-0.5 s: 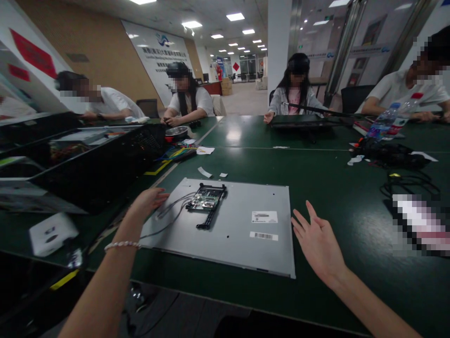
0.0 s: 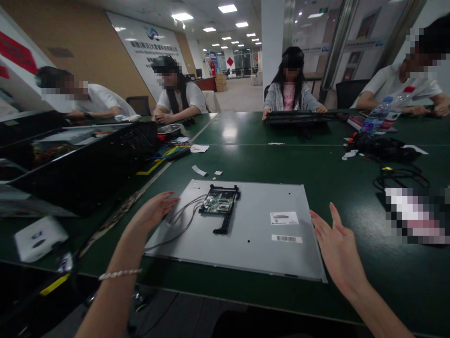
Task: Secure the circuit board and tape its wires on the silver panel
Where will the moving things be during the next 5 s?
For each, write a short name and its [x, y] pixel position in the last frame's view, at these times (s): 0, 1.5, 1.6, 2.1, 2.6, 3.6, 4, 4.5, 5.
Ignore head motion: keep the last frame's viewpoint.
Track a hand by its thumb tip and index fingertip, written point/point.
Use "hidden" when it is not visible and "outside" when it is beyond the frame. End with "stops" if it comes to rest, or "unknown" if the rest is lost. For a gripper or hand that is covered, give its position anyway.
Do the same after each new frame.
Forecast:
silver metal panel: [242, 223] [301, 235] [305, 234] [311, 234] [292, 224] stops
circuit board in black bracket with wires: [219, 203] [219, 203] [219, 203] [219, 203] [219, 203] [219, 203] [266, 205] [284, 211] [291, 217]
left hand: [171, 196]/[176, 194] [226, 212]/[225, 203] [231, 213]/[229, 203] [260, 231]/[254, 212] [274, 248]/[264, 220] [261, 240]/[256, 220] [258, 242]/[261, 232] [254, 241]/[260, 234] [256, 241]/[263, 237]

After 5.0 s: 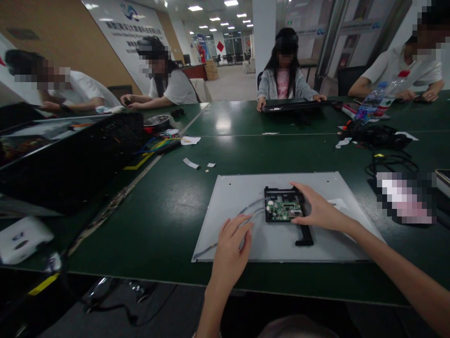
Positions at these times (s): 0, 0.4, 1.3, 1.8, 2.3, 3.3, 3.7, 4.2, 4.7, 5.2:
small white tape piece: [211, 165] [210, 163] [208, 160] [274, 179] [275, 184] stops
long white tape strip: [191, 163] [191, 163] [191, 163] [191, 163] [191, 163] [191, 163] [189, 160] [193, 163] [241, 201] [246, 211]
left hand: [247, 232]/[255, 227] [216, 170]/[216, 168] [207, 162]/[206, 165] [267, 183]/[267, 184] [271, 190]/[271, 191] [223, 165]/[221, 160] [198, 171]/[200, 166] [198, 170]/[199, 165] [242, 216]/[248, 212] [251, 234]/[256, 231]

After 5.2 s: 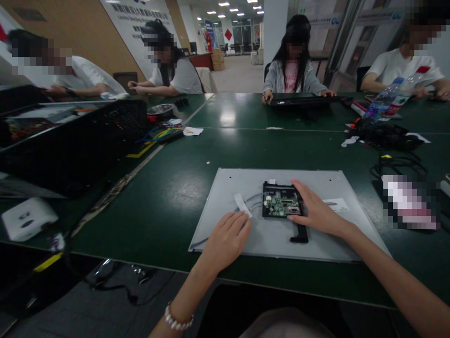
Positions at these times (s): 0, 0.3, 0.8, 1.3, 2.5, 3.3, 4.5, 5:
left hand: [246, 228]/[252, 226] [245, 219]/[249, 205] [249, 217]/[246, 196] [248, 217]/[244, 205] [244, 216]/[241, 204] [233, 208]/[230, 197] [250, 250]/[254, 239] [248, 253]/[248, 238]
right hand: [291, 216]/[292, 181] [291, 217]/[291, 182] [291, 216]/[291, 182] [290, 217]/[290, 182] [292, 213]/[293, 180] [343, 191]/[349, 173] unknown

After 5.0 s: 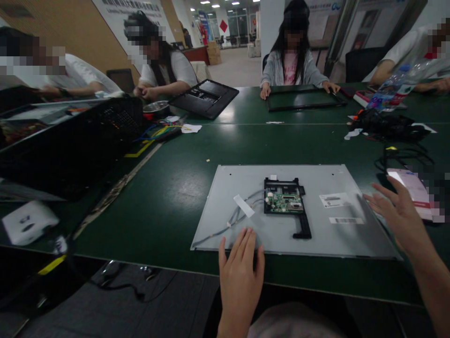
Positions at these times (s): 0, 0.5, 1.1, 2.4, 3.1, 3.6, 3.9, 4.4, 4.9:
silver metal panel: [286, 207] [275, 204] [266, 203] [231, 195] [209, 193] [200, 190] [198, 190] stops
left hand: [258, 249]/[258, 234] [255, 248]/[248, 231] [247, 244]/[237, 226] [225, 228]/[218, 217] [198, 218]/[193, 210] [186, 214]/[181, 206] [183, 212]/[179, 205] [181, 212]/[177, 204] [192, 171]/[187, 169]

